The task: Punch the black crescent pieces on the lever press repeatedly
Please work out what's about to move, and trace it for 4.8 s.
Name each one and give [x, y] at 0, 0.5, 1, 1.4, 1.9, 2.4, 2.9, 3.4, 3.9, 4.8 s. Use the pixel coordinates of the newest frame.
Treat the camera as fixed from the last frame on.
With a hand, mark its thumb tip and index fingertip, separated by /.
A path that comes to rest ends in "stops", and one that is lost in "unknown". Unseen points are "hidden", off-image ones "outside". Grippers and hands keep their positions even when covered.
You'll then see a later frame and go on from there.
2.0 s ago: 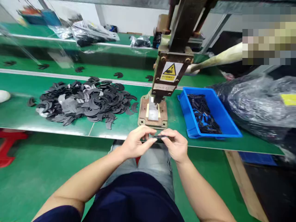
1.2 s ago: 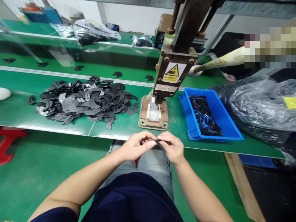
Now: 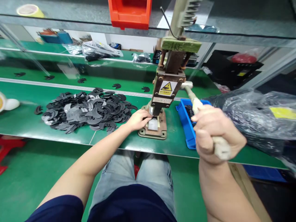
taped press lever handle: [199, 108] [193, 112] stops
black crescent piece: hidden [134, 107] [137, 110] [148, 114] [150, 115] [150, 114] [152, 117] [155, 116] stops
left hand: [152, 119]/[153, 119] [131, 105]/[133, 101] [136, 111]/[137, 108] [152, 110]/[145, 112] [155, 115]/[151, 114] [155, 115]/[150, 114] [155, 117]/[152, 115] [131, 114]/[132, 112] [139, 120]/[137, 116] [136, 113]/[134, 114]
right hand: [196, 129]/[200, 137] [187, 136]/[190, 142] [187, 136]/[190, 141] [188, 137]/[191, 142] [190, 136]/[192, 142] [188, 137]/[191, 142] [190, 139]/[190, 143] [189, 136]/[191, 142] stops

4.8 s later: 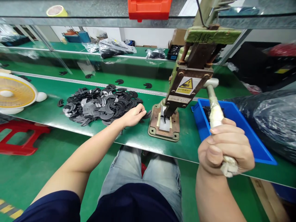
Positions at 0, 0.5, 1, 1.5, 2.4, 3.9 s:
taped press lever handle: [216, 115] [216, 114] [217, 114] [216, 114] [218, 115] [263, 73]
narrow black plastic strip: [165, 117] [165, 117] [165, 117] [165, 117] [165, 117] [162, 139]
black crescent piece: [167, 117] [167, 117] [167, 117] [167, 117] [167, 117] [166, 140]
black crescent piece: [147, 115] [148, 110] [158, 114] [159, 114] [159, 114] [154, 136]
left hand: [147, 112]/[144, 113] [148, 107]/[147, 113] [160, 114]/[156, 115] [160, 113]/[156, 114] [162, 114]/[156, 114] [162, 136]/[152, 137]

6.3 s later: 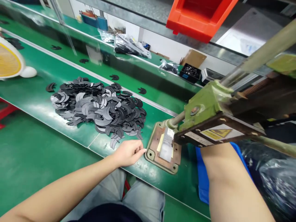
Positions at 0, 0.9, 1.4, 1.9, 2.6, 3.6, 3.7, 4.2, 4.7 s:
taped press lever handle: [282, 147] [282, 147] [282, 147] [282, 147] [282, 147] [282, 147] [282, 147] outside [235, 171]
narrow black plastic strip: hidden [218, 177] [227, 183] [220, 194] outside [172, 194] [163, 170] [170, 146] hidden
left hand: [145, 150]/[140, 152] [145, 154]/[140, 155] [144, 154]/[139, 155] [144, 156]/[138, 154] [161, 197]/[161, 186] [165, 199]/[162, 180] [164, 172]/[160, 162] [165, 143]/[167, 144] [155, 156]/[159, 152]

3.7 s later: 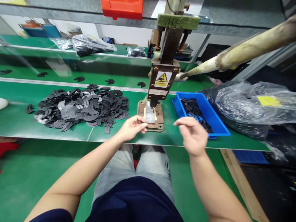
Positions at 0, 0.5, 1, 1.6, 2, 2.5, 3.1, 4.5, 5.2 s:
taped press lever handle: [222, 61] [215, 69] [189, 102] [188, 102] [187, 103] [187, 104] [187, 103] stops
narrow black plastic strip: [145, 123] [150, 110] hidden hidden hidden hidden hidden [149, 109] [149, 109]
black crescent piece: [108, 127] [108, 127] [108, 127] [122, 132] [132, 140] [145, 110] [147, 110] [152, 109] [152, 109]
black crescent piece: hidden hidden hidden hidden hidden hidden hidden [135, 112] [144, 108]
left hand: [148, 125]/[146, 123] [148, 111]/[150, 112] [142, 121]/[144, 118] [123, 145]/[122, 131] [127, 144]/[129, 142] [148, 106]/[142, 110] [154, 110]/[148, 109] [137, 113]/[134, 114] [149, 107]/[142, 108]
right hand: [180, 126]/[178, 122] [261, 49]/[248, 52] [182, 127]/[185, 131] [185, 128]/[187, 130] stops

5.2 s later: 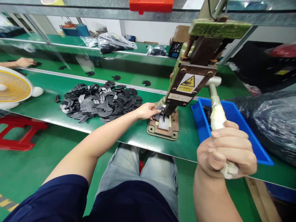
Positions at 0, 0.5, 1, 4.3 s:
taped press lever handle: [218, 116] [217, 115] [279, 69] [279, 69]
narrow black plastic strip: [164, 115] [164, 115] [162, 118] [162, 83]
black crescent piece: [166, 115] [166, 115] [165, 118] [162, 84]
black crescent piece: [159, 113] [159, 114] [157, 116] [162, 84]
left hand: [164, 112]/[157, 112] [163, 113]/[156, 113] [160, 114]/[153, 117] [146, 128]/[142, 130]
right hand: [216, 151]/[214, 154] [216, 151]/[215, 154] [267, 111]/outside unknown

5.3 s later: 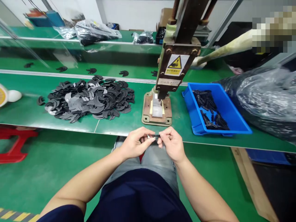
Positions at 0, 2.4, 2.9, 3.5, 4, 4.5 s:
taped press lever handle: [243, 43] hidden [205, 90] [206, 91] [205, 91] [204, 88]
narrow black plastic strip: [156, 136] hidden hidden hidden hidden [156, 101]
black crescent piece: hidden hidden [144, 100] [155, 101] [155, 101] [158, 100]
left hand: [154, 139]/[154, 135] [97, 97]/[103, 95] [145, 101]/[146, 101] [157, 100]/[151, 102] [159, 102]/[156, 102] [131, 106]/[132, 104]

